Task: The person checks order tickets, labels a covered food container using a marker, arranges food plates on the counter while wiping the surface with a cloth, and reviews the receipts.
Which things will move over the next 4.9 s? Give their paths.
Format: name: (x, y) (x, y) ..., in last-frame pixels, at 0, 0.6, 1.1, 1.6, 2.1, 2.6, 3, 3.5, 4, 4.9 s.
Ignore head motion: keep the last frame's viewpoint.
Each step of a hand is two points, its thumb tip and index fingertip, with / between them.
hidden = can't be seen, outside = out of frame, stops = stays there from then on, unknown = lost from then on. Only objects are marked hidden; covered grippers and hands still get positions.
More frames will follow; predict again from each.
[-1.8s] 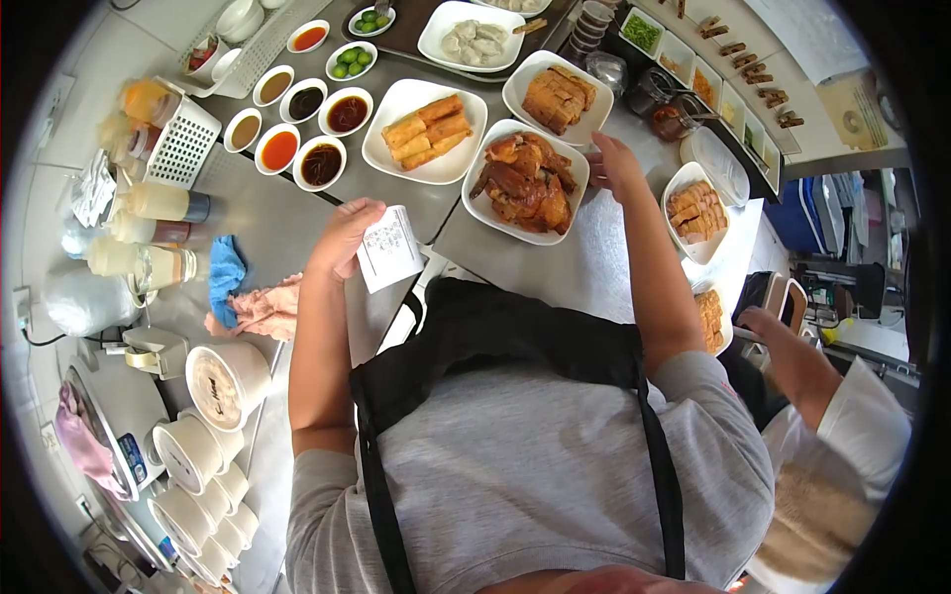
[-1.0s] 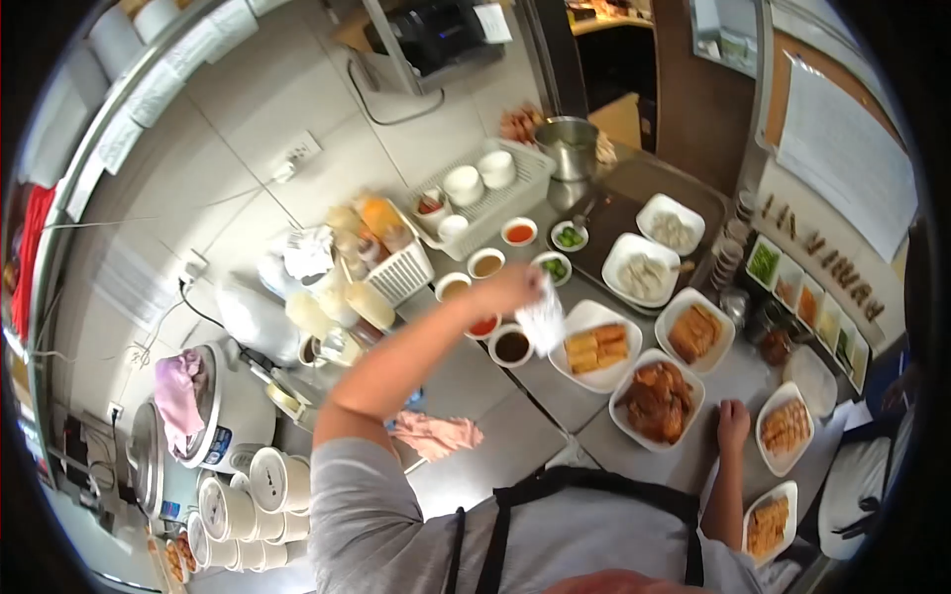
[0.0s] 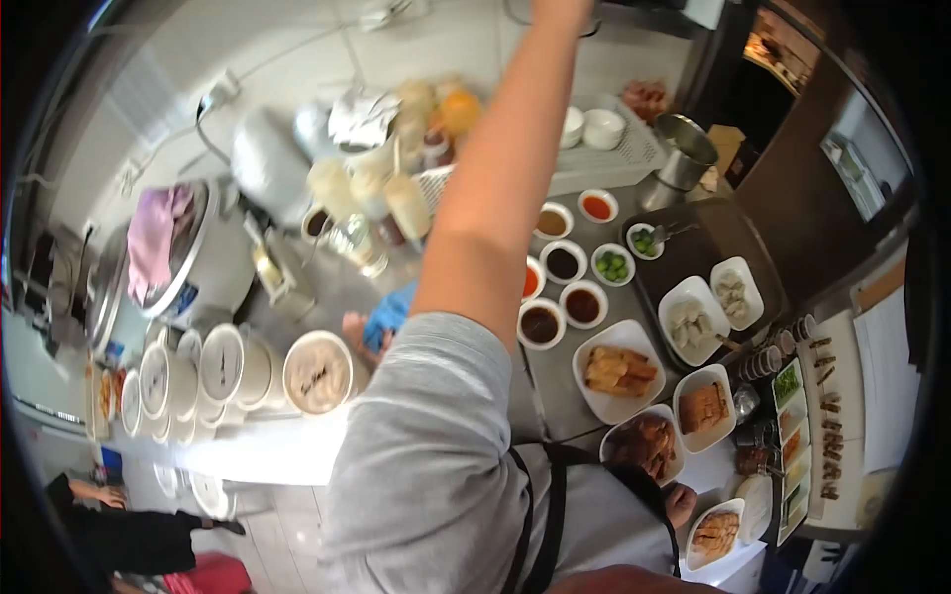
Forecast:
squeeze bottle of amber sauce with dark base: (407, 208) (412, 214) (462, 287) (677, 530) (712, 510) (690, 537) (549, 387) (404, 203) (410, 213) (410, 213)
blue cloth: (389, 313) (389, 313) (389, 313) (389, 313) (389, 313) (389, 313) (389, 313) (389, 313) (478, 401) (686, 503)
pink cloth: (357, 330) (357, 330) (357, 330) (357, 330) (357, 330) (357, 330) (357, 330) (357, 330) (440, 446) (640, 589)
white plate of roast chicken: (643, 447) (643, 447) (643, 447) (643, 447) (643, 447) (643, 447) (643, 447) (643, 447) (643, 447) (632, 501)
left hand: outside (426, 197)/(390, 177) (476, 291)/(451, 244) (594, 505)/(599, 462) (514, 498)/(515, 469) (459, 441)/(463, 417) (407, 423)/(410, 410) (403, 418)/(402, 407) (402, 409)/(403, 401) (597, 489)/(603, 483)
right hand: (683, 486)/(681, 488) (689, 486)/(684, 487) (625, 488)/(648, 469) (665, 547)/(680, 515) (701, 518)/(704, 488) (674, 538)/(701, 505) (507, 406)/(558, 349) (391, 218)/(423, 190) (461, 432)/(455, 423) (689, 523)/(683, 514)

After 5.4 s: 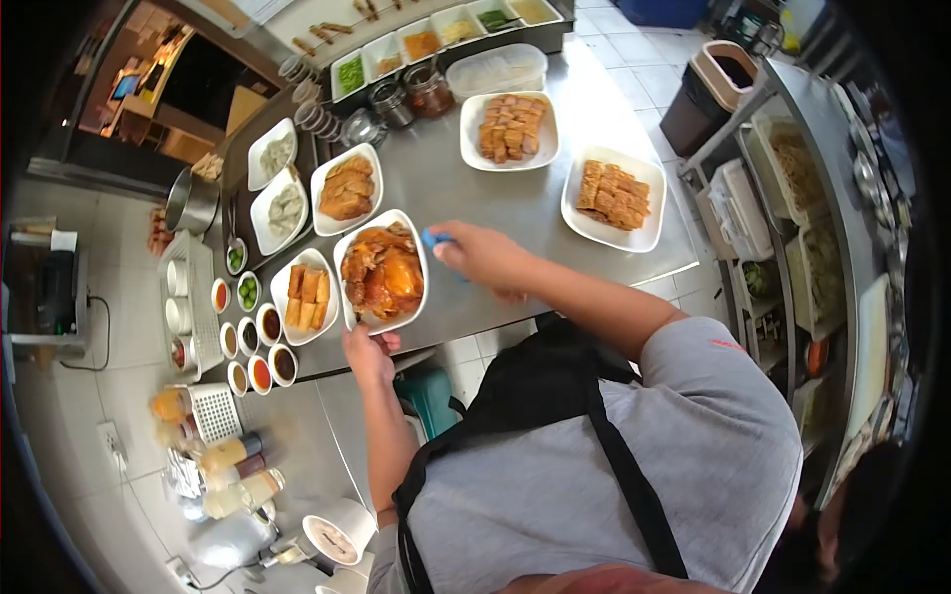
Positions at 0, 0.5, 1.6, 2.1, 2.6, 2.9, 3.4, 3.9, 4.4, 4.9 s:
blue cloth: (438, 242) (663, 265) (602, 173) (616, 128) (578, 134) (601, 115) (638, 114) (566, 117) (613, 136) (611, 134)
pink cloth: (510, 291) (651, 327) (660, 222) (601, 152) stops
white plate of crispy pork belly: (614, 198) (614, 198) (577, 226) (553, 221) stops
white plate of sliced pork belly: (510, 129) (510, 129) (510, 129) (510, 129) (510, 129) (509, 119) (510, 109) (516, 109) (514, 101) (586, 108)
left hand: (364, 324)/(366, 308) (350, 317)/(344, 310) (527, 256)/(520, 228) (507, 252)/(502, 239) (479, 152)/(483, 157) (480, 155)/(483, 153) (485, 149)/(484, 145) (494, 151)/(493, 143) (498, 145)/(494, 138) (558, 147)/(541, 129)
right hand: (446, 257)/(434, 250) (670, 290)/(666, 270) (612, 153)/(603, 166) (566, 149)/(550, 147) (587, 125)/(588, 122) (606, 107)/(613, 103) (629, 58)/(619, 68) (583, 149)/(569, 131) (609, 114)/(603, 106) (605, 84)/(573, 88)

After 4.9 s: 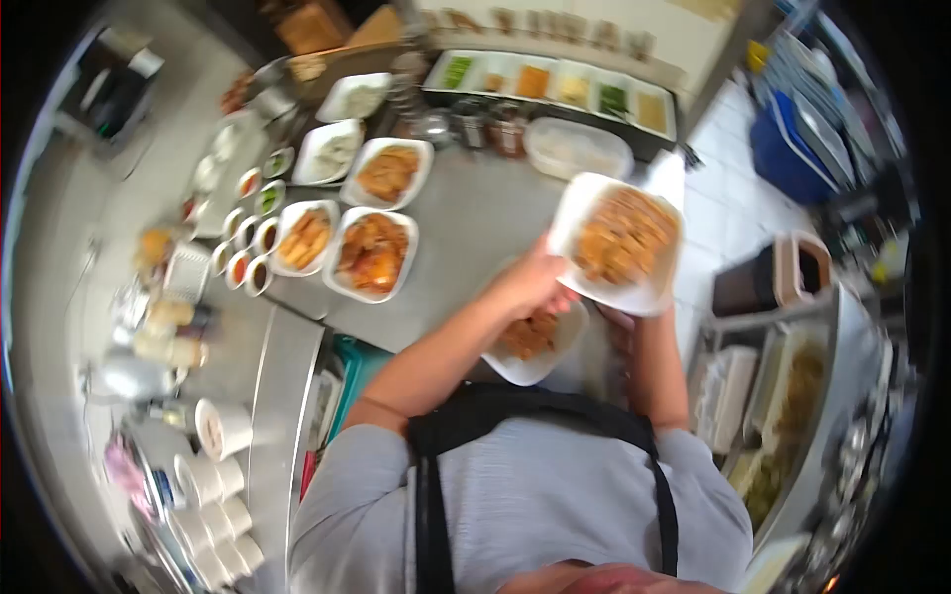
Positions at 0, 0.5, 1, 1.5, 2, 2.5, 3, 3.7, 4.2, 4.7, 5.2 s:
blue cloth: (631, 275) (635, 271) (616, 235) (632, 248) (632, 248) (632, 248) (632, 248) (632, 248) hidden hidden hidden
white plate of crispy pork belly: (532, 333) (532, 333) (532, 333) (523, 313) (498, 291) (498, 291) (498, 291) hidden hidden hidden hidden
white plate of sliced pork belly: (618, 242) (538, 197) (525, 202) (507, 196) stops
left hand: (564, 264)/(567, 235) (496, 217)/(500, 195) (485, 219)/(490, 204) (469, 210)/(475, 206) (469, 210)/(461, 206) (362, 312)/(362, 293) (360, 406)/(382, 396) (297, 502)/(315, 497) (310, 494)/(328, 493) (270, 529)/(285, 530) (127, 442)/(119, 426)
right hand: (654, 230)/(623, 215) (625, 291)/(633, 257) (606, 264)/(614, 236) (574, 291)/(566, 277) (575, 238)/(587, 221) (540, 304)/(542, 296) (714, 207)/(721, 201) (225, 296)/(237, 286) (102, 104)/(106, 91) (81, 102)/(92, 89) (44, 164)/(41, 157)

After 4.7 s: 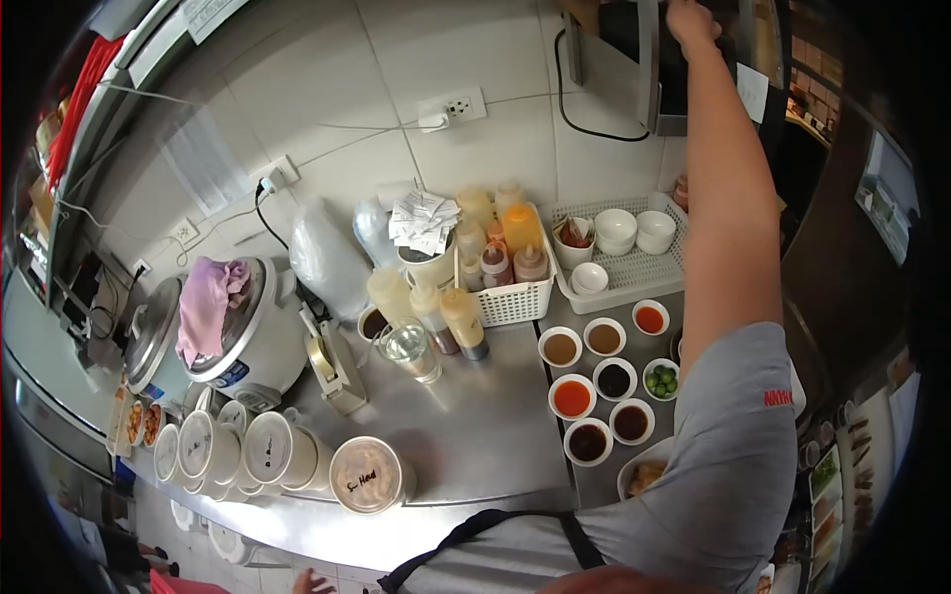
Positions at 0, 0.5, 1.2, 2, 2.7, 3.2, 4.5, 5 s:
white printed receipt: hidden (682, 29) (214, 341) (525, 212) (568, 246) (579, 263) (599, 284) (603, 290)
small white order slip: hidden hidden hidden (207, 97) hidden hidden (186, 76) (154, 108)
left hand: (306, 570)/(313, 571) (288, 531)/(290, 489) (164, 331)/(194, 307) (235, 1)/outside outside (199, 23)/(217, 15) outside (163, 46)/(179, 34)
right hand: outside/(685, 4) outside (280, 505)/(202, 449) (535, 225)/(534, 202) (576, 249)/(570, 233) (586, 264)/(580, 247) (608, 284)/(598, 268) (616, 292)/(604, 273)

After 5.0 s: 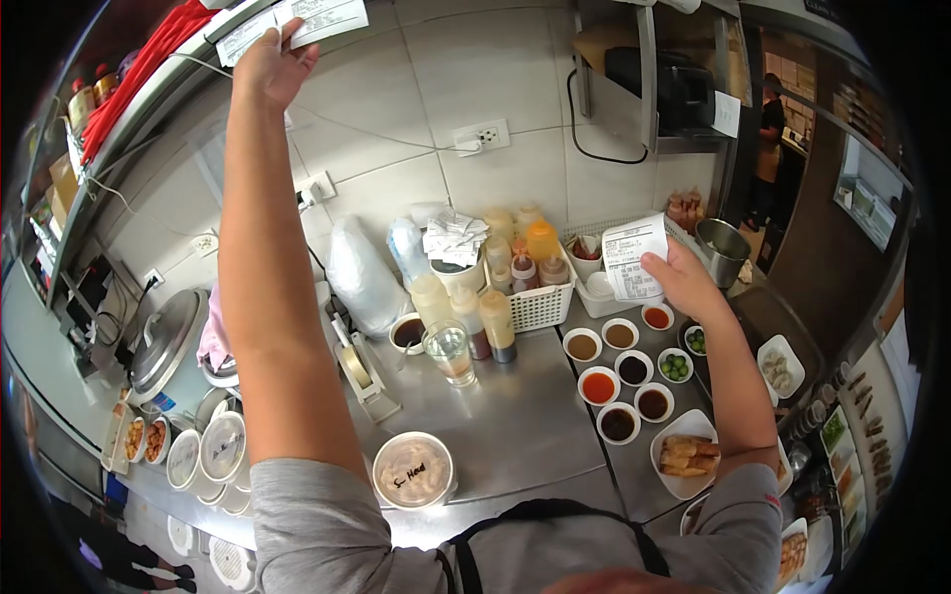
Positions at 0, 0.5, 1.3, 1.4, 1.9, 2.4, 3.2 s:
white printed receipt: (635, 258) (597, 229) outside outside hidden hidden hidden
small white order slip: (253, 85) (216, 108) (149, 345) (162, 380) (306, 567) outside hidden
small white order slip: hidden hidden (123, 359) (129, 392) (270, 564) hidden hidden
left hand: (276, 29)/(287, 24) (254, 25)/(271, 18) (156, 358)/(174, 334) (175, 393)/(187, 368) (331, 578)/(310, 555) outside unknown
right hand: (645, 257)/(633, 247) (614, 227)/(607, 205) outside outside (259, 554)/(274, 536) unknown

